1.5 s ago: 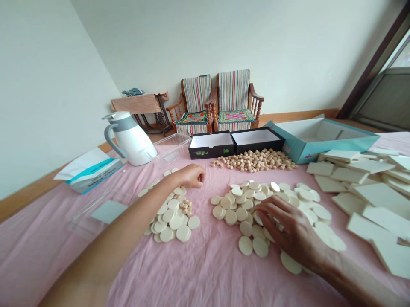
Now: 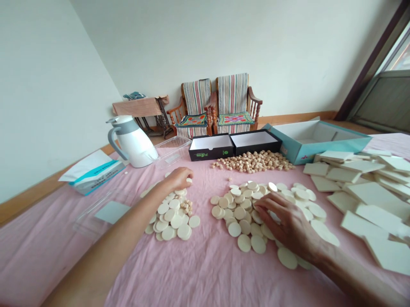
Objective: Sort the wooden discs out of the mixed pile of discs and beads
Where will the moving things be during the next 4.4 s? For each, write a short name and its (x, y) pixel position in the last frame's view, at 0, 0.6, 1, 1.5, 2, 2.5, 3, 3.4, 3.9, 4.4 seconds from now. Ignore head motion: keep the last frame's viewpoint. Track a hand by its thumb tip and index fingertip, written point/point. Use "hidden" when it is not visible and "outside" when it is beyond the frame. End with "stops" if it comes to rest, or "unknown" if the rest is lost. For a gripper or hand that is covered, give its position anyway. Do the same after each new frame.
round wooden disc: (194, 222) (194, 222) (195, 221) (213, 203) hidden hidden hidden hidden hidden hidden
round wooden disc: (184, 232) (184, 232) (184, 232) (184, 232) (184, 233) (221, 205) hidden hidden hidden hidden
round wooden disc: hidden hidden hidden hidden hidden (184, 237) (186, 229) (229, 205) hidden hidden
round wooden disc: hidden hidden hidden hidden hidden hidden hidden hidden (178, 200) (194, 197)
left hand: (189, 184)/(192, 181) (214, 197)/(216, 194) (192, 224)/(195, 222) (205, 216)/(210, 215) (180, 232)/(185, 233) (216, 214)/(222, 208) (182, 236)/(187, 244) (225, 213)/(234, 206) (176, 207)/(177, 205) (195, 196)/(197, 199)

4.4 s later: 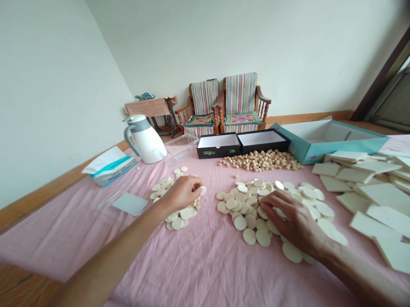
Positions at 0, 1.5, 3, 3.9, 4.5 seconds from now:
bunch of large wooden discs: (245, 206) (245, 206) (245, 206) (261, 205) (276, 206)
left hand: (202, 190)/(204, 193) (196, 182)/(198, 183) (199, 171)/(201, 170) (202, 224)/(203, 198) (249, 240)/(237, 189)
right hand: (265, 207)/(260, 206) (265, 206)/(262, 208) (265, 204)/(260, 203) (212, 213)/(216, 201) (236, 207)/(235, 204)

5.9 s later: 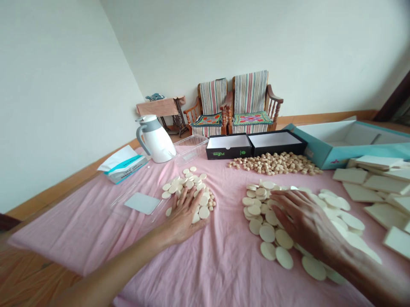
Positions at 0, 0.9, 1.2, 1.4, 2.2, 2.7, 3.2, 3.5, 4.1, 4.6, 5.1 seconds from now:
small wooden disc: hidden hidden hidden hidden hidden hidden hidden (261, 191) (225, 190) (202, 191) hidden
left hand: (207, 219)/(204, 190) (180, 202)/(180, 185) (186, 198)/(190, 190) (191, 196)/(196, 188) (190, 204)/(197, 197) (194, 224)/(204, 222) (175, 209)/(182, 206) (171, 206)/(177, 204) (168, 200)/(173, 200) stops
right hand: (275, 208)/(270, 201) (275, 210)/(268, 204) (274, 210)/(267, 205) (274, 207)/(265, 202) (275, 207)/(264, 196) (251, 198)/(244, 193) (221, 203)/(217, 200) (255, 195)/(255, 185) (225, 194)/(225, 190) (208, 194)/(204, 187) (229, 189)/(225, 189)

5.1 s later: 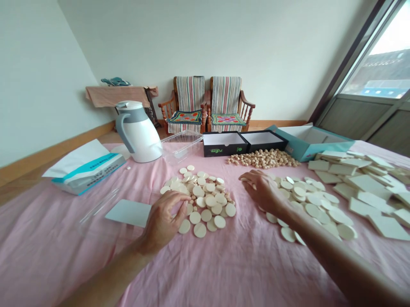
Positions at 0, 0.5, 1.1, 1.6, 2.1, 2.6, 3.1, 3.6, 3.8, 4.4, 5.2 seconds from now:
clear plastic lid with white label: (127, 213) (127, 213) (127, 213) (127, 213) (120, 211) (121, 212) (120, 212) (94, 201) (90, 204) stops
round wooden disc: hidden hidden hidden (221, 186) (236, 186) hidden hidden hidden hidden hidden hidden
left hand: (186, 202)/(191, 200) (185, 201)/(191, 200) (185, 201)/(190, 200) (175, 197)/(179, 193) (169, 217)/(172, 189) (166, 200)/(171, 192) (175, 215)/(170, 191) (131, 200)/(134, 196) (140, 201)/(146, 194) (134, 219)/(139, 202) (131, 221)/(142, 205)
right hand: (247, 182)/(241, 183) (232, 181)/(226, 175) (264, 186)/(258, 181) (226, 189)/(220, 186) (237, 187)/(233, 184) (271, 184)/(269, 177) (272, 185)/(269, 181) (271, 186)/(267, 184) (270, 187)/(267, 185) (267, 189)/(264, 186) (266, 190)/(263, 186)

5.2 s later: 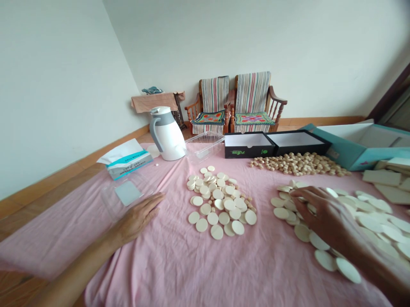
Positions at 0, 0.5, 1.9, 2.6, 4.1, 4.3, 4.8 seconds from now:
small wooden bead: hidden hidden (244, 197) (245, 175) hidden hidden hidden
small wooden bead: hidden hidden hidden hidden (246, 172) (258, 162) hidden
left hand: (158, 210)/(166, 197) (164, 205)/(171, 196) (201, 185)/(201, 178) stops
right hand: (295, 201)/(291, 195) (285, 201)/(280, 199) (253, 198)/(245, 198) (252, 177)/(246, 176) (251, 175)/(246, 175) (259, 167)/(254, 166) (237, 185)/(232, 187)

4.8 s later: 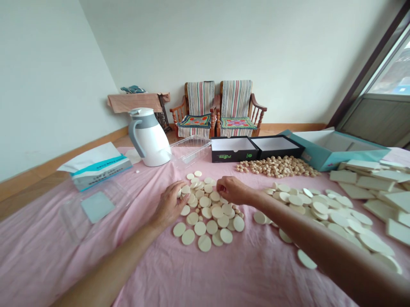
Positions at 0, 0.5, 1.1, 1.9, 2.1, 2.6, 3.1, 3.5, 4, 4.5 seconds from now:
small wooden bead: (219, 191) (236, 182) hidden hidden hidden hidden hidden hidden hidden hidden
small wooden bead: hidden hidden hidden (239, 186) (247, 174) hidden hidden hidden hidden hidden
round wooden disc: hidden hidden hidden (229, 203) (229, 203) (229, 203) (227, 203) (263, 205) hidden hidden
small wooden bead: hidden hidden hidden hidden hidden hidden hidden (243, 217) (238, 216) (249, 174)
right hand: (225, 191)/(220, 194) (245, 184)/(237, 184) (247, 183)/(240, 182) (247, 191)/(240, 189) (251, 182)/(242, 179) (249, 203)/(242, 206) (229, 208)/(222, 202) (276, 221)/(264, 217) (246, 216)/(239, 218) (252, 177)/(244, 175)

